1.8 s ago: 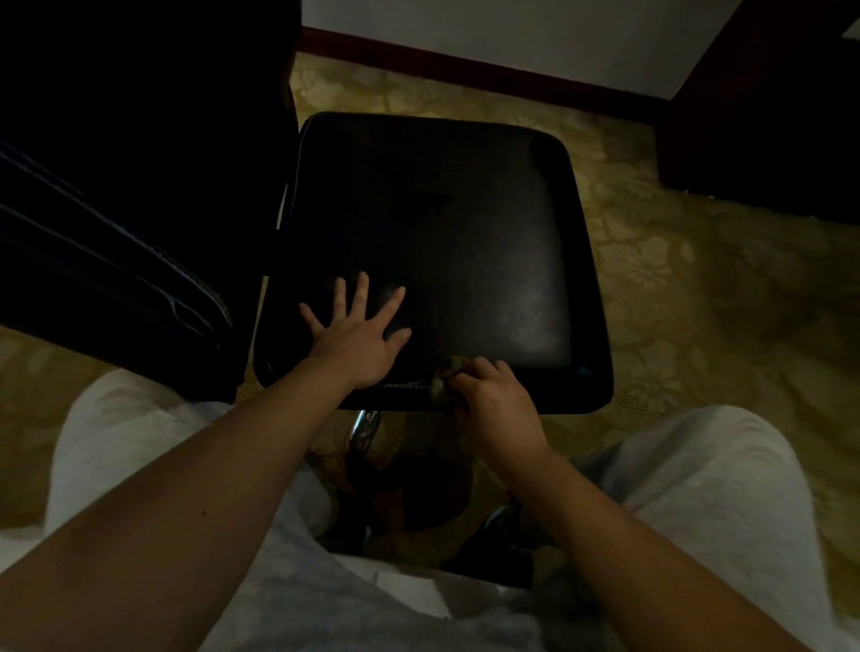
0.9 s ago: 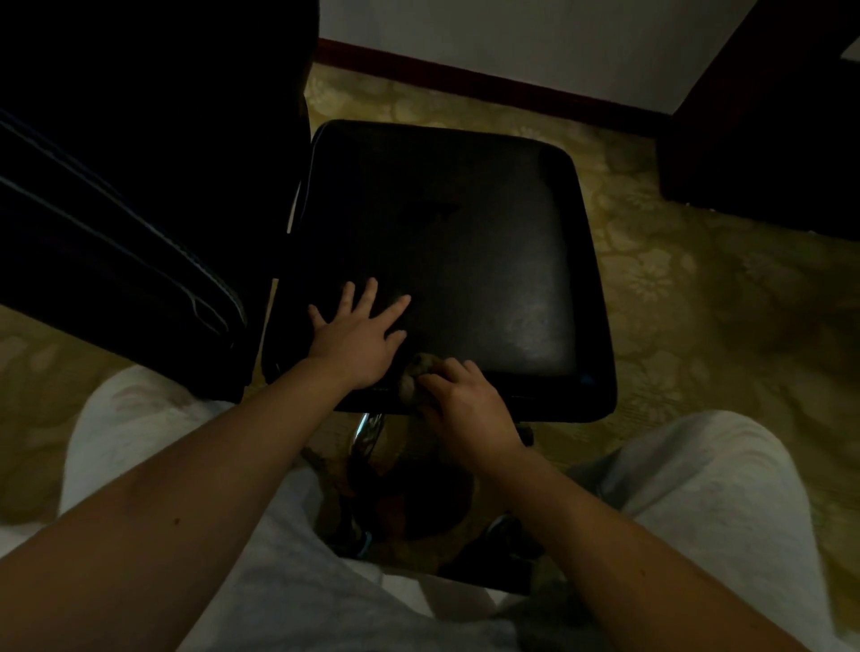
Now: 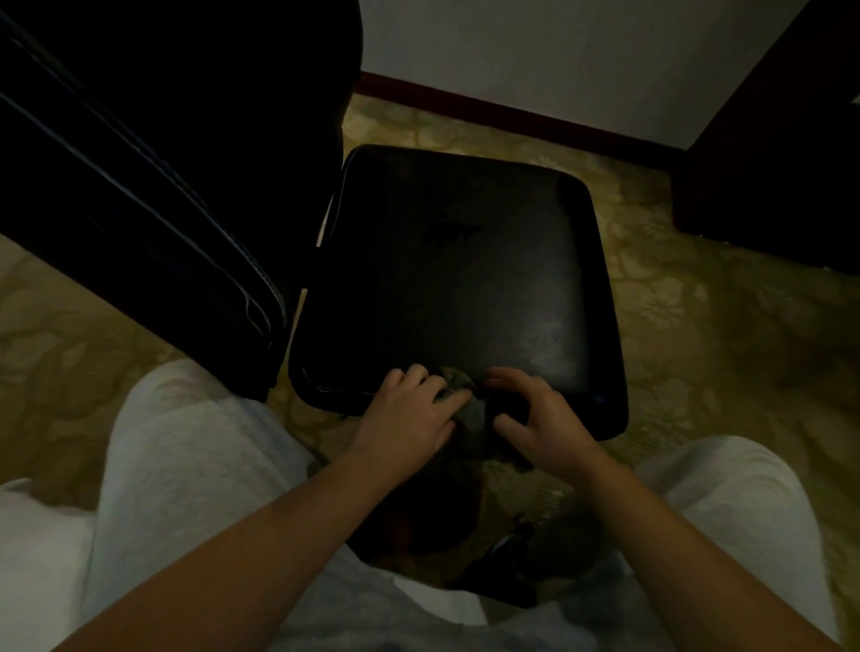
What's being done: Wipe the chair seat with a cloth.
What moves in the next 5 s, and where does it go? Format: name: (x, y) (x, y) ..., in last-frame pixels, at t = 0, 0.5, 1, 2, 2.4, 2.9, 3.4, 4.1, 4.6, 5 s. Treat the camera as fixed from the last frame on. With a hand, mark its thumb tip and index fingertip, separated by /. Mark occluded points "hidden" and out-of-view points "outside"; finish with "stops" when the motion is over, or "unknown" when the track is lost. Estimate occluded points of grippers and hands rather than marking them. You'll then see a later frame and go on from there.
green cleaning cloth: (462, 401) (457, 392) (442, 385) (414, 386) (422, 388) (415, 388) (426, 385) (415, 387) (403, 385) (406, 385)
left hand: (455, 424)/(464, 390) (478, 434)/(482, 384) (452, 415)/(461, 385) (399, 428)/(417, 393) (411, 424)/(429, 399) (408, 429)/(421, 403) (433, 406)/(443, 377) (401, 436)/(423, 404) (389, 434)/(411, 401) (391, 439)/(411, 402)
right hand: (492, 418)/(483, 371) (487, 356)/(484, 323) (481, 363)/(482, 325) stops

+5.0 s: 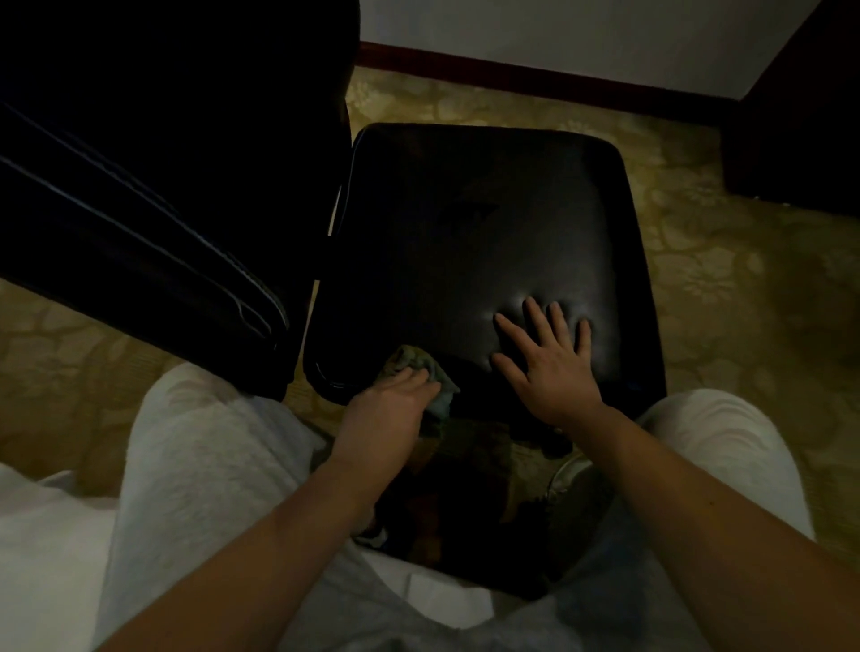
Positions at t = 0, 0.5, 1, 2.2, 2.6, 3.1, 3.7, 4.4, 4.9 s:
green cleaning cloth: (421, 378) (424, 380) (419, 380) (399, 375) (391, 377) (390, 380) (376, 378) (391, 383) (386, 382)
left hand: (407, 434)/(427, 396) (409, 421)/(429, 391) (413, 399)/(432, 368) (398, 395)/(416, 368) (392, 392)/(411, 360) (388, 395)/(407, 360) (379, 403)/(389, 372) (391, 397)/(409, 363) (383, 390)/(399, 353)
right hand: (497, 353)/(501, 313) (496, 353)/(501, 314) (497, 353)/(502, 313) (484, 353)/(500, 313) (482, 353)/(499, 311) (451, 352)/(459, 306) (435, 348)/(441, 306) stops

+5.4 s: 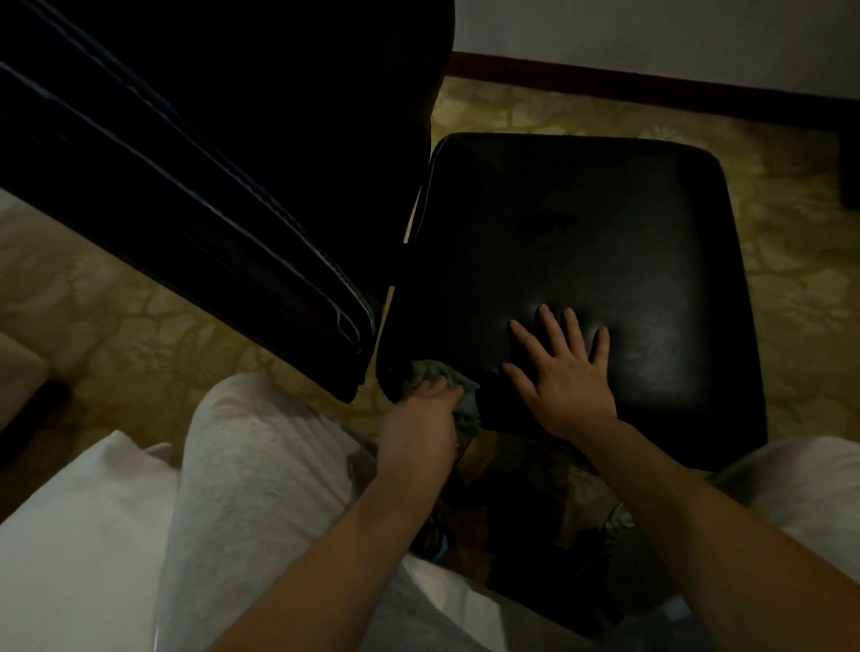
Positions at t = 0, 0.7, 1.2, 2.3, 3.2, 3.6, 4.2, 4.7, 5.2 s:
green cleaning cloth: (447, 391) (423, 357) (425, 348) (421, 336) (418, 323) (418, 328) (418, 319) (419, 303) (425, 275)
left hand: (445, 397)/(460, 364) (402, 349)/(410, 326) (399, 357)/(408, 329) (404, 356)/(409, 321) (415, 330)/(404, 306) (423, 341)/(400, 304) (415, 338)/(411, 301) (412, 320)/(410, 285) (419, 290)/(414, 260)
right hand: (507, 363)/(517, 319) (509, 363)/(517, 319) (506, 363)/(514, 320) (491, 343)/(496, 305) (471, 329)/(475, 290) (473, 330)/(477, 290) (474, 330)/(477, 290) (473, 314)/(477, 277) (478, 296)/(478, 269)

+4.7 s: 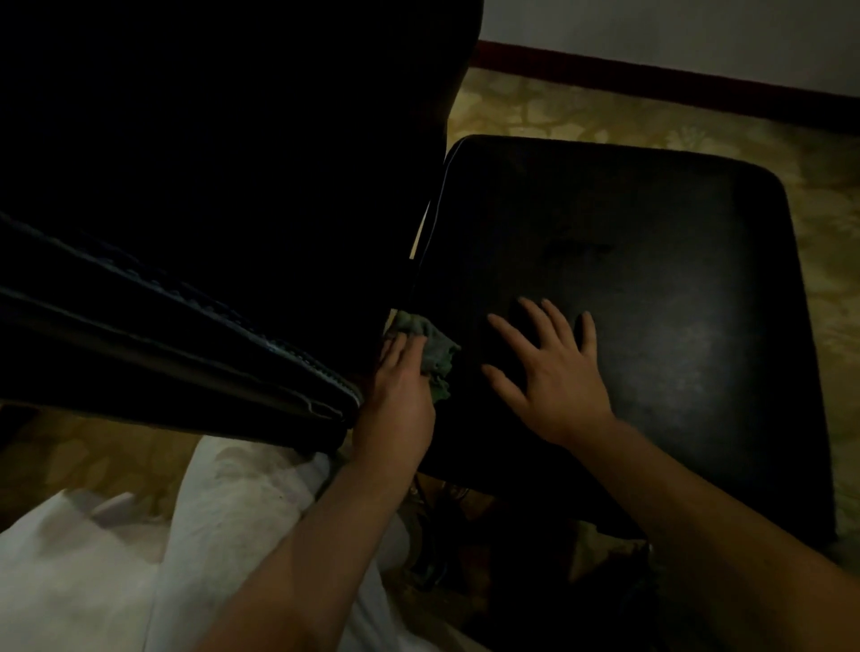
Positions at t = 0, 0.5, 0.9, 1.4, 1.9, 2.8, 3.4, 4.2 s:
green cleaning cloth: (425, 347) (432, 310) (436, 309) (432, 306) (436, 303) (441, 293) (445, 289) (450, 260)
left hand: (416, 367)/(414, 323) (425, 328)/(419, 291) (428, 329)/(422, 292) (427, 325)/(421, 293) (430, 321)/(423, 288) (433, 312)/(426, 275) (438, 306)/(431, 269) (445, 272)/(434, 241)
right hand: (488, 364)/(494, 315) (495, 340)/(495, 305) (505, 328)/(508, 300) (504, 328)/(507, 298) (505, 328)/(508, 300) (514, 302)/(517, 269) stops

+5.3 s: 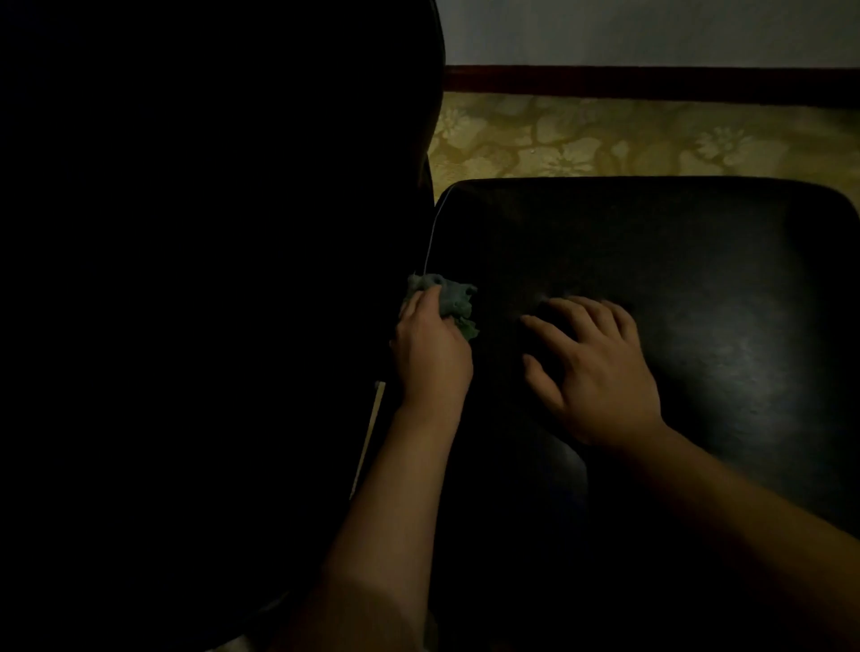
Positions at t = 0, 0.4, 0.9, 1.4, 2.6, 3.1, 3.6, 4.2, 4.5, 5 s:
green cleaning cloth: (446, 301) (448, 309) (453, 293) (456, 276) (464, 254) (467, 242) (467, 232) (470, 217) (474, 198) (476, 191)
left hand: (438, 313)/(425, 279) (439, 325)/(424, 287) (443, 305)/(431, 268) (449, 289)/(435, 252) (455, 266)/(443, 229) (462, 255)/(448, 219) (461, 243)/(448, 207) (460, 226)/(450, 199) (463, 211)/(459, 184) (460, 199)/(462, 173)
right hand: (527, 354)/(527, 322) (527, 355)/(527, 321) (528, 357)/(530, 326) (529, 357)/(525, 324) (541, 313)/(538, 296) (543, 313)/(540, 298) (544, 313)/(539, 297) (542, 314)/(538, 296) (541, 317)/(539, 295) (536, 323)/(538, 296)

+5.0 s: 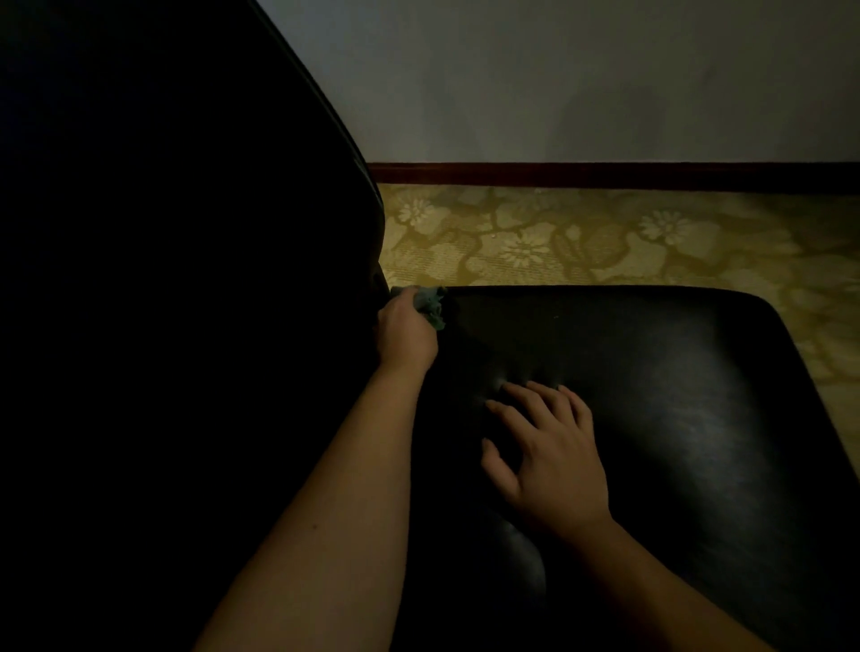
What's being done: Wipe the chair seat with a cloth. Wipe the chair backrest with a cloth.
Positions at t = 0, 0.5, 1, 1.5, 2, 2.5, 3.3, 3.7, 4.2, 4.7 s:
green cleaning cloth: (425, 304) (432, 295) (439, 288) (479, 490) (423, 568) hidden hidden hidden hidden hidden
left hand: (409, 314)/(411, 287) (412, 308)/(420, 287) (419, 300)/(427, 273) (476, 517)/(470, 457) outside unknown
right hand: (485, 445)/(489, 411) (483, 444)/(487, 413) (485, 441)/(487, 413) (533, 549)/(519, 491) (452, 597)/(434, 542) unknown

